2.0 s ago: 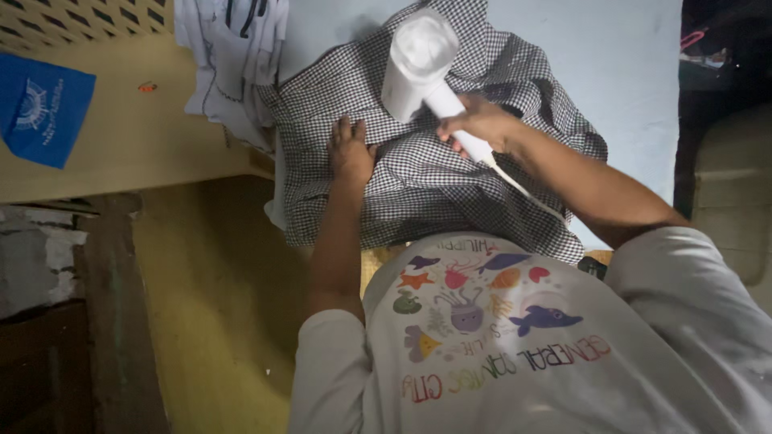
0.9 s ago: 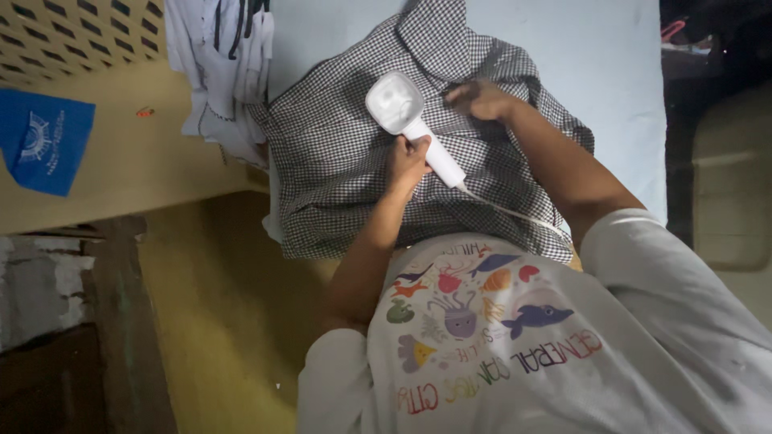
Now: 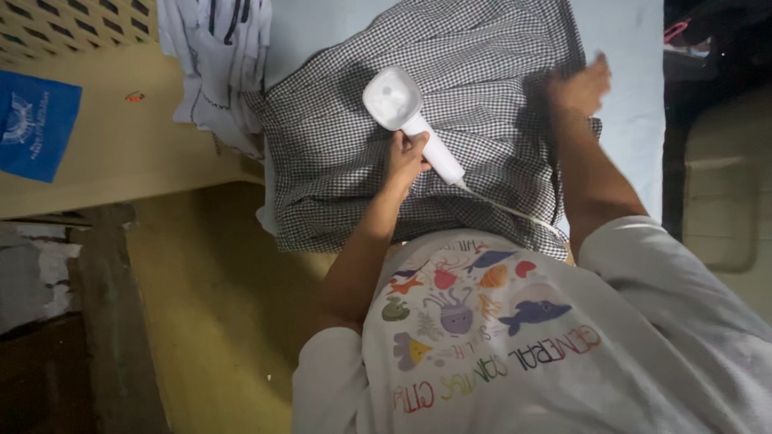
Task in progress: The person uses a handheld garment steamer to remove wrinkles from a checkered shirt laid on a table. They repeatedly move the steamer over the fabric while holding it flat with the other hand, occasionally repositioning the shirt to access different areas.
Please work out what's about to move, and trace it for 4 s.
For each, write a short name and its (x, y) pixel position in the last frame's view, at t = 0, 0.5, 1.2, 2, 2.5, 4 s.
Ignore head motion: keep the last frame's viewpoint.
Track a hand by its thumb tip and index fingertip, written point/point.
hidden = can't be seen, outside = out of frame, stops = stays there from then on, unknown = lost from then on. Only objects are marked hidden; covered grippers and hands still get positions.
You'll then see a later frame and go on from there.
white handheld garment steamer: (410, 121) (410, 120) (415, 118) (378, 117) (394, 107) (478, 75)
black-and-white checkered shirt: (432, 127) (432, 128) (429, 144) stops
left hand: (427, 135)/(418, 132) (427, 136)/(420, 129) (432, 132)/(424, 133) (364, 155)/(337, 122) (366, 158)/(338, 121) (365, 164)/(333, 124)
right hand: (554, 69)/(608, 50) (593, 20)/outside (423, 156)/(419, 138) (386, 149)/(391, 125) (404, 142)/(413, 118) (479, 114)/(495, 89)

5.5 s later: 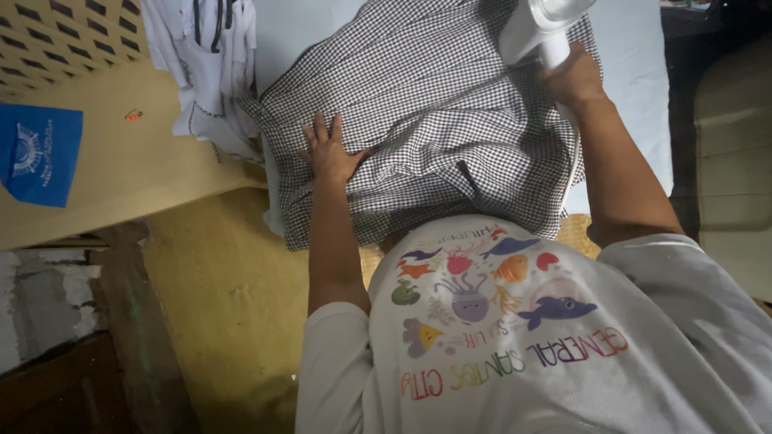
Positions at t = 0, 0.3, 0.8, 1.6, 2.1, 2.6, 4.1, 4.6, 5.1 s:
white handheld garment steamer: (548, 31) (560, 28) (569, 27) (592, 21) (594, 23) (596, 22) (585, 36) stops
black-and-white checkered shirt: (425, 123) (425, 123) (425, 123) (425, 123) (438, 126) (450, 118) (390, 78) (390, 84) (420, 58)
left hand: (373, 155)/(337, 115) (372, 155)/(337, 116) (371, 158)/(335, 117) (367, 154)/(326, 119) (290, 142)/(268, 145) (261, 66)/(258, 71) (476, 91)/(493, 73) (309, 67)/(291, 58) (442, 50)/(386, 13)
right hand: (543, 72)/(565, 58) (553, 69)/(575, 53) (559, 67)/(586, 48) (577, 62)/(609, 48) (568, 61)/(598, 47) (570, 58)/(592, 46) (501, 94)/(478, 53) unknown

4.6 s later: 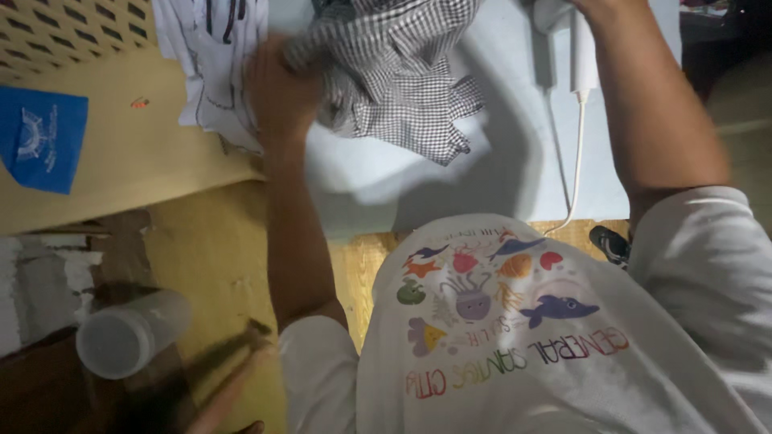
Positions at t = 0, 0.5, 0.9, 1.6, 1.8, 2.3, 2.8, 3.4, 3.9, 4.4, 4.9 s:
black-and-white checkered shirt: (392, 66) (427, 47) (439, 52) (360, 50) (360, 75) (339, 77) (360, 99) (357, 107) (357, 92) outside (378, 51)
left hand: (317, 59)/(300, 51) (449, 42)/(394, 4) (424, 65)/(400, 62) (253, 65)/(226, 51) (279, 119)/(277, 111) (468, 143)/(435, 89) (428, 198)/(426, 182) (319, 203)/(306, 198) (344, 113)/(326, 98) (281, 1)/outside (269, 109)/(251, 103)

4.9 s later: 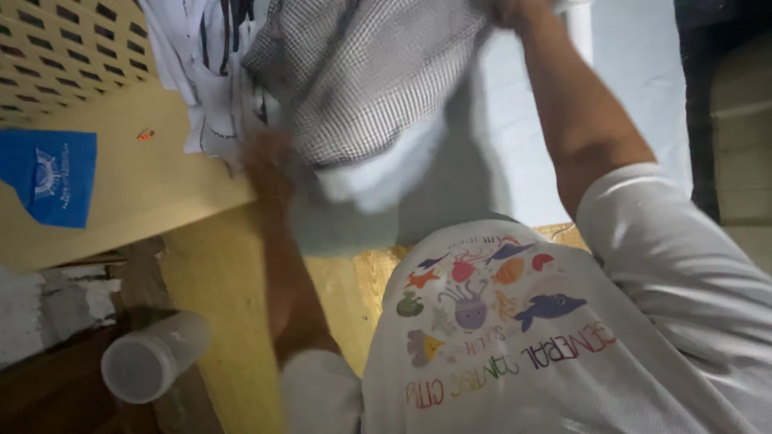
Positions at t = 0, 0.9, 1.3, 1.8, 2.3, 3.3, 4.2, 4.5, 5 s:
white handheld garment steamer: (580, 24) (580, 24) (580, 24) (580, 24) (580, 24) (442, 80) (419, 104) (435, 82) (451, 81)
black-and-white checkered shirt: (368, 70) (377, 94) (374, 93) (380, 106) (375, 101) (366, 113) stops
left hand: (263, 134)/(246, 129) (308, 192)/(296, 188) (310, 189)/(317, 181) (331, 211)/(321, 211) (318, 188)/(301, 188) (311, 182)/(303, 189) (304, 183)/(294, 181) (305, 184)/(295, 183) (319, 171)/(291, 168)
right hand: (490, 21)/outside (502, 55)/(507, 27) (494, 57)/(524, 47) (516, 56)/(518, 31) (531, 54)/(535, 33) (466, 118)/(471, 90) (445, 135)/(447, 110) (460, 116)/(467, 89) (454, 93)/(463, 88)

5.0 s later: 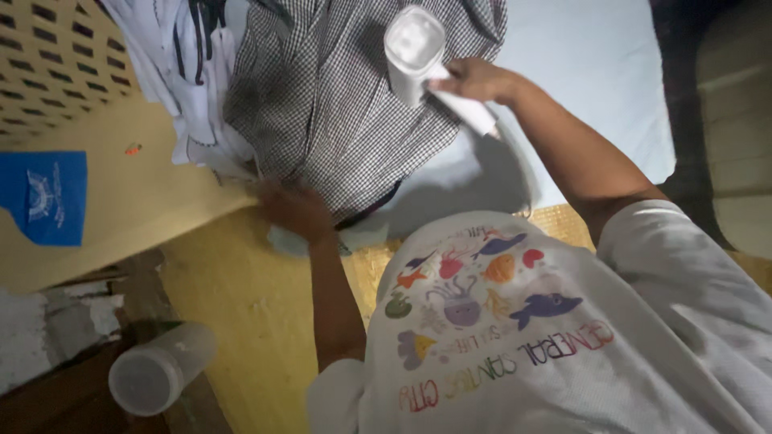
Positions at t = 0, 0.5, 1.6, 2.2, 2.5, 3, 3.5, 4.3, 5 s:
white handheld garment steamer: (432, 75) (447, 78) (435, 68) (461, 30) (474, 20) (496, 14) (482, 15) (360, 91) (414, 41)
black-and-white checkered shirt: (352, 99) (372, 84) (369, 96) stops
left hand: (305, 175)/(277, 175) (385, 164)/(367, 141) (382, 163)/(363, 139) (381, 165)/(363, 141) (382, 166)/(365, 142) (382, 168)/(366, 144) (382, 169)/(369, 141) (334, 162)/(311, 147) (335, 160)/(309, 149)
right hand: (435, 86)/(445, 80) (489, 32)/(539, 9) (455, 119)/(467, 89) (481, 73)/(495, 50) (491, 65)/(509, 40) (515, 49)/(536, 23) (489, 52)/(511, 26) (399, 124)/(398, 93) (447, 76)/(454, 49)

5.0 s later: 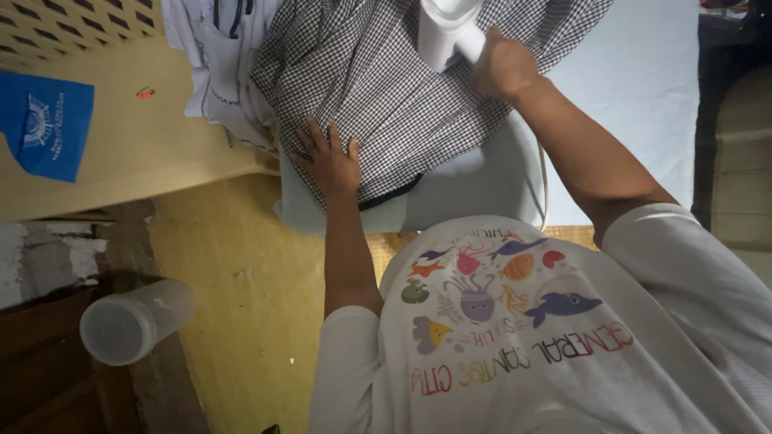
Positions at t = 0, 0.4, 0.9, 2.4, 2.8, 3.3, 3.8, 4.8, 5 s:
white handheld garment steamer: (456, 29) (473, 18) (480, 15) (500, 7) (509, 5) (514, 3) (519, 5) (423, 38) (398, 57)
left hand: (355, 138)/(330, 123) (355, 139)/(330, 124) (355, 140)/(329, 123) (353, 140)/(329, 126) (354, 141)/(329, 126) (354, 141)/(329, 126) (354, 141)/(329, 126) (388, 139)/(370, 115) (388, 139)/(372, 115)
right hand: (483, 70)/(494, 44) (496, 56)/(513, 30) (498, 51)/(517, 22) (515, 38)/outside (522, 36)/(547, 5) (523, 34)/(549, 6) (529, 32)/(548, 14) (446, 83)/(455, 51) (428, 101)/(433, 72)

